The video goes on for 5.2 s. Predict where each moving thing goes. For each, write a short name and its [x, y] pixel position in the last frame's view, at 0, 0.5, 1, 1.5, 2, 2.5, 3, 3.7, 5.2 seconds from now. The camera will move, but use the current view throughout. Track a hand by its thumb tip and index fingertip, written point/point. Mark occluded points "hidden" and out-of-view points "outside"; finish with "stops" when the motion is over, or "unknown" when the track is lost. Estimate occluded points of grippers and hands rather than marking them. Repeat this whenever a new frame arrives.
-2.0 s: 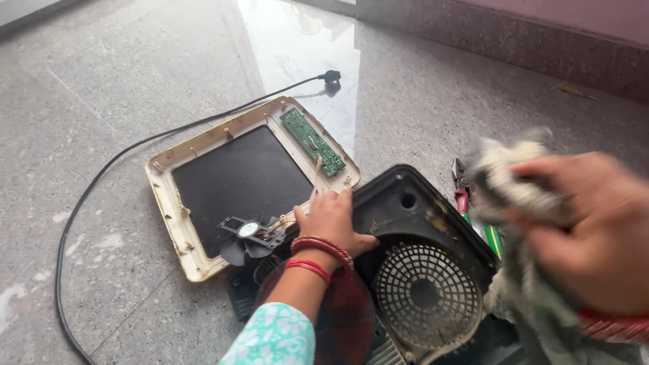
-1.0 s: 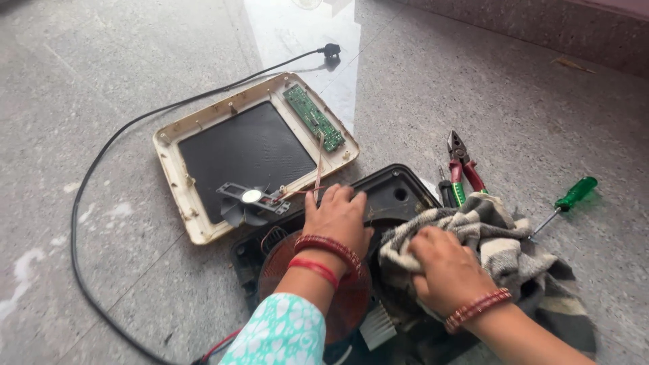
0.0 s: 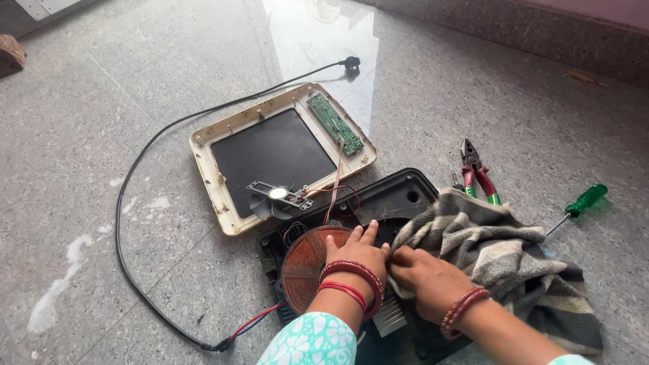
grey and cream striped cloth: [492, 253] [505, 259] [485, 254] [521, 290] [497, 266] [495, 251] [491, 253] [498, 257] [504, 252]
left hand: [380, 261]/[389, 245] [374, 270]/[380, 253] [375, 266]/[380, 257] [375, 277]/[385, 253] [378, 271]/[382, 259] [378, 267]/[381, 256] [384, 266]/[384, 261] [374, 269]/[392, 248] [392, 233]/[389, 217]
right hand: [414, 291]/[382, 267] [423, 261]/[422, 234] [415, 295]/[385, 274] [493, 233]/[503, 219] [413, 285]/[388, 262] [428, 285]/[396, 253] [409, 282]/[393, 264] [418, 283]/[396, 261] [417, 273]/[406, 250]

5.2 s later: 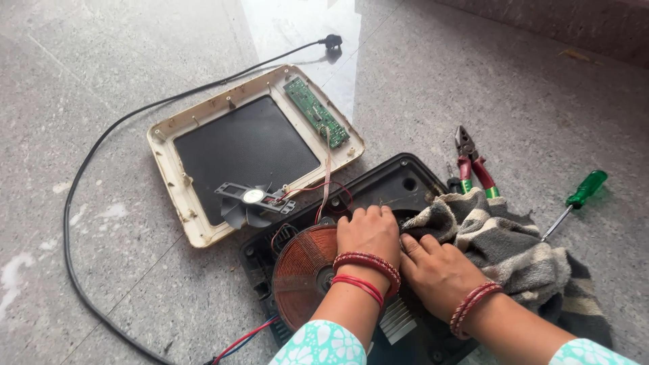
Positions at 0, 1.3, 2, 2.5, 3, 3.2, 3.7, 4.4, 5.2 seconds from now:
grey and cream striped cloth: [507, 248] [525, 294] [526, 254] [528, 248] [532, 260] [536, 263] [533, 253] [531, 247] [532, 254]
left hand: [386, 230]/[381, 212] [385, 223]/[385, 201] [387, 229]/[383, 202] [389, 225]/[385, 197] [393, 248]/[390, 202] [395, 243]/[390, 202] [393, 249]/[386, 200] [391, 234]/[386, 203] [388, 230]/[386, 206]
right hand: [413, 273]/[401, 248] [453, 262]/[437, 246] [429, 253]/[424, 235] [465, 296]/[451, 283] [435, 256]/[425, 236] [428, 270]/[406, 240] [473, 296]/[459, 290] [419, 265]/[412, 250] [431, 250]/[425, 233]

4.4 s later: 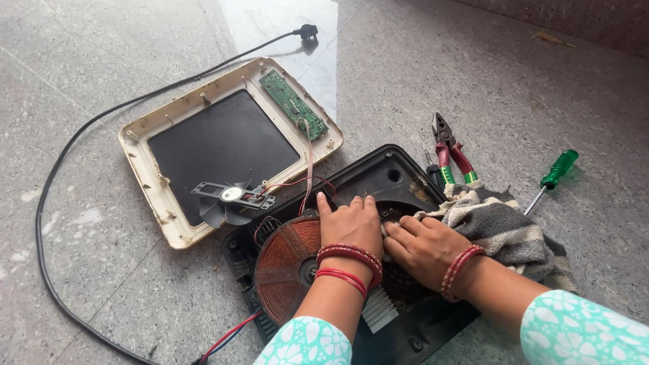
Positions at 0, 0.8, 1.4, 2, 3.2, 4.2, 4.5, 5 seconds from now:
grey and cream striped cloth: [502, 233] [504, 240] [491, 242] [504, 232] [503, 233] [498, 274] [502, 232] [495, 226]
left hand: [369, 227]/[364, 197] [366, 224]/[364, 200] [385, 269]/[364, 193] [366, 221]/[364, 201] [368, 220]/[364, 195] [370, 224]/[370, 192] stops
right hand: [398, 257]/[390, 242] [409, 241]/[403, 225] [409, 280]/[386, 270] [410, 242]/[401, 229] [420, 245]/[421, 240] [448, 224]/[431, 210] [430, 242]/[417, 229] [442, 261]/[434, 254]

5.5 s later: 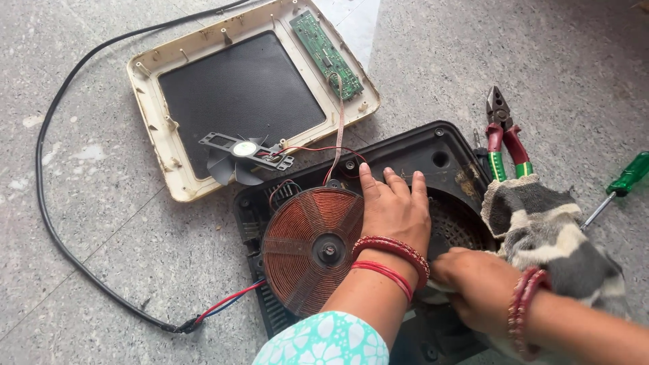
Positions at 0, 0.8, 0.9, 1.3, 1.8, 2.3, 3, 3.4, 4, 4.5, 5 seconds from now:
grey and cream striped cloth: [548, 248] [551, 246] [551, 252] [549, 240] [555, 240] [556, 244] [561, 228] [548, 244] [591, 297] [568, 267] [606, 267]
left hand: [412, 211]/[415, 170] [412, 210]/[417, 171] [411, 212]/[416, 172] [409, 221]/[416, 174] [409, 212]/[418, 171] [412, 212]/[418, 172] [411, 208]/[419, 170] [410, 210]/[418, 170] [568, 305]/[553, 231] [503, 230]/[496, 197] [572, 301]/[593, 242]
right hand: [458, 296]/[431, 280] [452, 284]/[432, 265] [449, 304]/[424, 281] [470, 303]/[428, 294] [468, 290]/[442, 274] [474, 301]/[443, 297] [485, 279]/[496, 277] [461, 299]/[429, 288] [590, 278]/[565, 239] [562, 271]/[549, 254] outside/[625, 176]

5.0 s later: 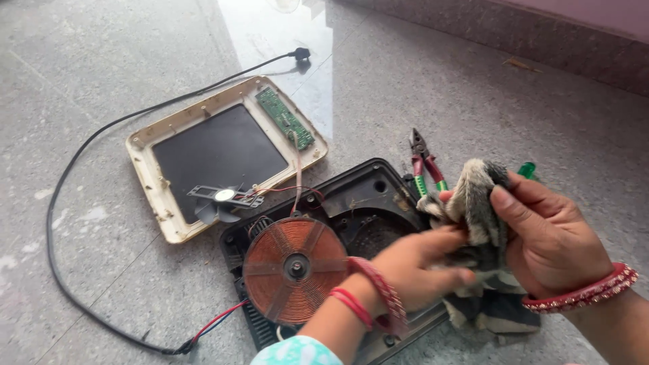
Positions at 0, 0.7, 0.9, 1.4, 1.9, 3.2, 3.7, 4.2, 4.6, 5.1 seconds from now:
grey and cream striped cloth: [482, 248] [482, 241] [470, 242] [471, 242] [476, 241] [477, 239] [489, 229] stops
left hand: [467, 277]/[472, 233] [366, 258]/[379, 216] [370, 254]/[377, 208] [370, 259]/[376, 209] [372, 265]/[376, 215] [373, 252]/[379, 210] [386, 260]/[405, 215] [373, 289]/[405, 218] [375, 290]/[403, 224] [400, 302]/[407, 217]
right hand: [507, 198]/[479, 185] [403, 293]/[385, 279] [388, 293]/[378, 270] [394, 315]/[374, 308] [409, 308]/[389, 312] [403, 304]/[399, 301] [414, 244]/[422, 222] stops

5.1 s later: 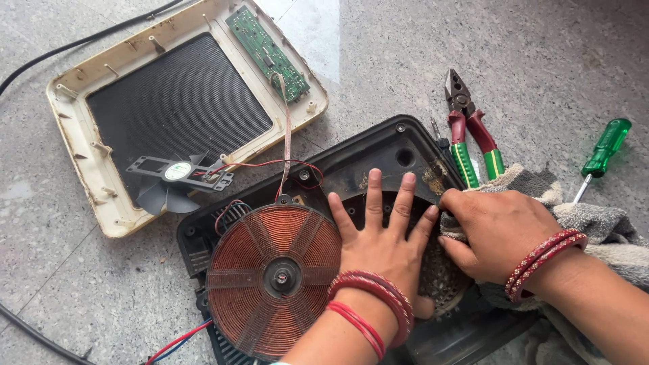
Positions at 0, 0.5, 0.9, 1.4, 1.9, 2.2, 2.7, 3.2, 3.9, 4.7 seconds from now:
grey and cream striped cloth: [568, 223] [574, 221] [570, 219] [578, 221] [568, 219] [562, 219] [545, 211] [519, 271] [531, 244] [535, 218]
left hand: [421, 318]/[437, 203] [436, 261]/[412, 196] [421, 247]/[422, 179] [440, 268]/[414, 195] [440, 296]/[416, 198] [441, 271]/[416, 200] [443, 243]/[457, 208] [455, 222]/[458, 198] [377, 251]/[380, 184] [373, 241]/[381, 188]
right hand: [446, 241]/[451, 209] [449, 241]/[448, 207] [451, 241]/[449, 206] [450, 241]/[449, 208] [453, 244]/[452, 209] [454, 244]/[446, 206] [456, 237]/[455, 208] [460, 228]/[460, 214] [422, 295]/[395, 278] [466, 286]/[480, 279]

